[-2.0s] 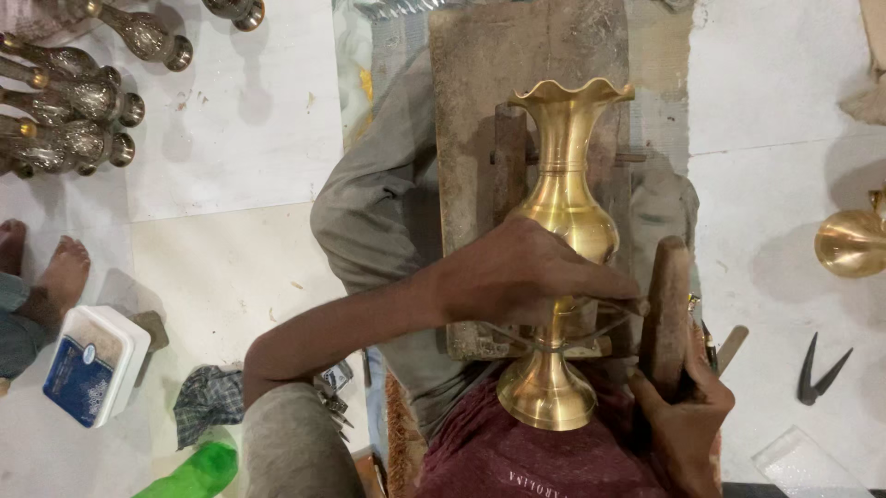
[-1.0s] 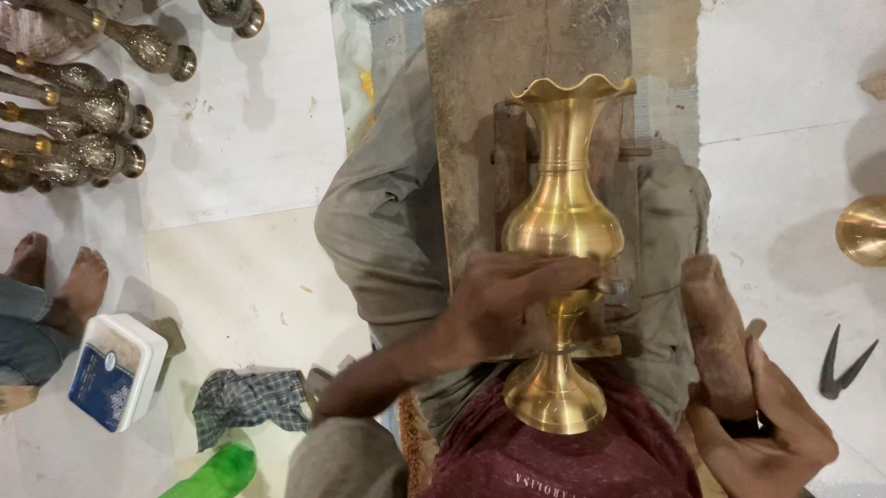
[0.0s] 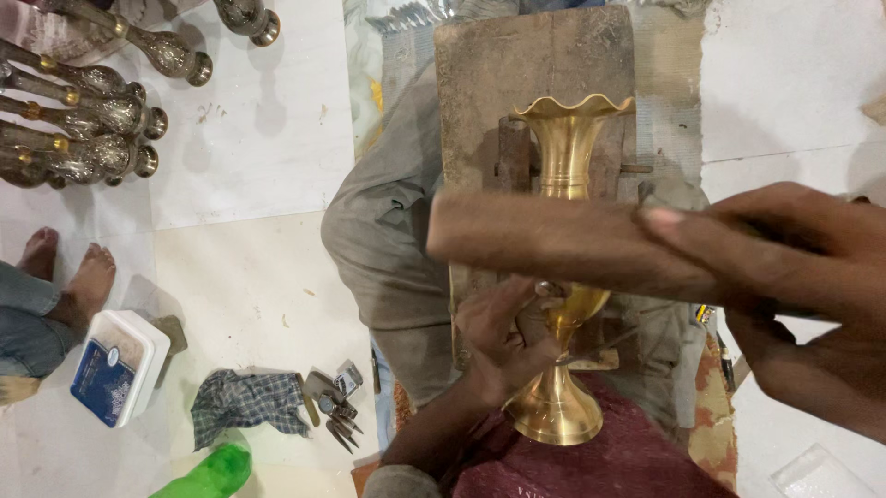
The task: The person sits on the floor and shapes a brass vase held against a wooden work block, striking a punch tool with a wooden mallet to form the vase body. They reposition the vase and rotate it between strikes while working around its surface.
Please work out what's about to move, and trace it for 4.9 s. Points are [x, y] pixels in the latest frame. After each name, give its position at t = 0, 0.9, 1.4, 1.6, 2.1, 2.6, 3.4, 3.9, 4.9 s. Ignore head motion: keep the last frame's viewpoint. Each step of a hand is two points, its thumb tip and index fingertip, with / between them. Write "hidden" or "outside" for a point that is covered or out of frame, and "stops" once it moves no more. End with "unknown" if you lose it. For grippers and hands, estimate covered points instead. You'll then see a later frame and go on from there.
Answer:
wooden mallet stick: [595, 249] [740, 387] [680, 415] [673, 427] [655, 415] [702, 364] [755, 398] [743, 342] [596, 305]
plain brass vase with wavy rim: [562, 270] [557, 246] [560, 245] [562, 244] [567, 245] [565, 248] [544, 247] [550, 252] [553, 257]
small metal punch: hidden [619, 320] [617, 346] [612, 356] [606, 360] [587, 275] [603, 325] [594, 303] hidden
left hand: [538, 306]/[548, 275] [589, 342]/[626, 303] [584, 346]/[636, 339] [588, 347]/[633, 353] [603, 350]/[636, 366] [584, 320]/[636, 270] [556, 296]/[622, 308] [569, 332]/[591, 282] [524, 322]/[525, 307]
right hand: [724, 290]/[643, 220] [697, 411]/[736, 372] [649, 411]/[705, 393] [633, 415]/[691, 428] [635, 426]/[689, 424] [638, 389]/[703, 366] [668, 397]/[708, 380] [719, 392]/[711, 374] [712, 315]/[613, 281]

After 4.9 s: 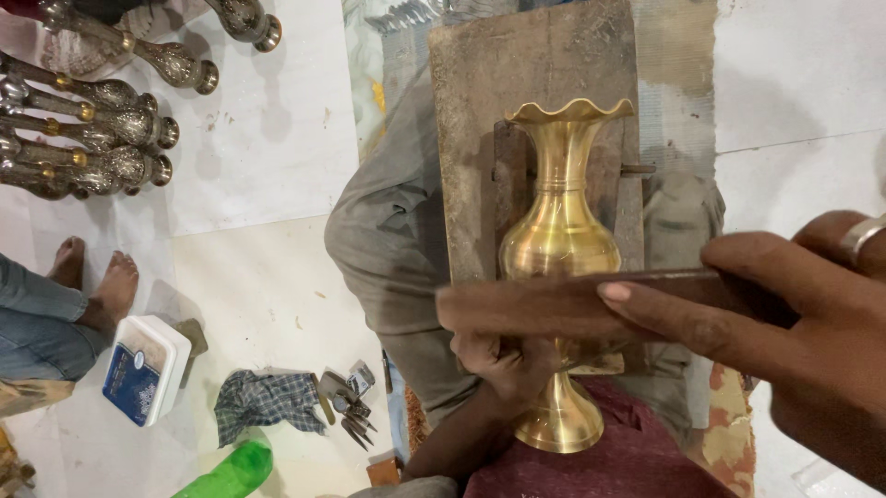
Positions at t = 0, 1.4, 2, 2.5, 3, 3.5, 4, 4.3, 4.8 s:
wooden mallet stick: [602, 307] [746, 412] [682, 345] [692, 384] [829, 382] [620, 298] [551, 320] [573, 309] [604, 297]
small metal punch: hidden [610, 347] [633, 331] [629, 332] [606, 306] hidden hidden hidden hidden
left hand: [531, 322]/[531, 308] [587, 332]/[631, 326] [572, 293]/[663, 304] [574, 309]/[637, 299] [567, 353]/[596, 282] [536, 324]/[528, 312] [532, 323]/[512, 302] [539, 322]/[521, 291] [559, 344]/[569, 280]
right hand: [724, 315]/[619, 283] [694, 423]/[724, 401] [656, 397]/[700, 346] [678, 420]/[691, 422] [786, 385]/[764, 377] [759, 307]/[668, 265] [695, 336]/[597, 287] [683, 316]/[587, 287] [722, 335]/[673, 256]

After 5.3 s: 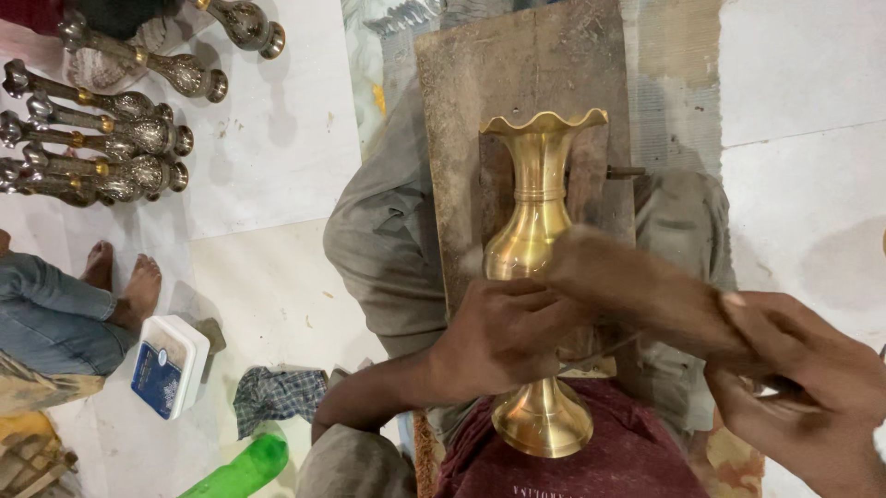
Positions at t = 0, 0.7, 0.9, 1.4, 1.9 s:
wooden mallet stick: [658, 300] [725, 348] [674, 338] [658, 343] [682, 391]
small metal punch: hidden [567, 285] [576, 288] [621, 332] [626, 343]
left hand: [555, 359]/[591, 301] [577, 323]/[591, 260] [572, 305]/[606, 268] [577, 292]/[632, 314] [573, 295]/[643, 319]
right hand: [724, 359]/[730, 291] [695, 390]/[740, 346] [639, 386]/[683, 337] [640, 406]/[681, 355] [655, 413]/[716, 380]

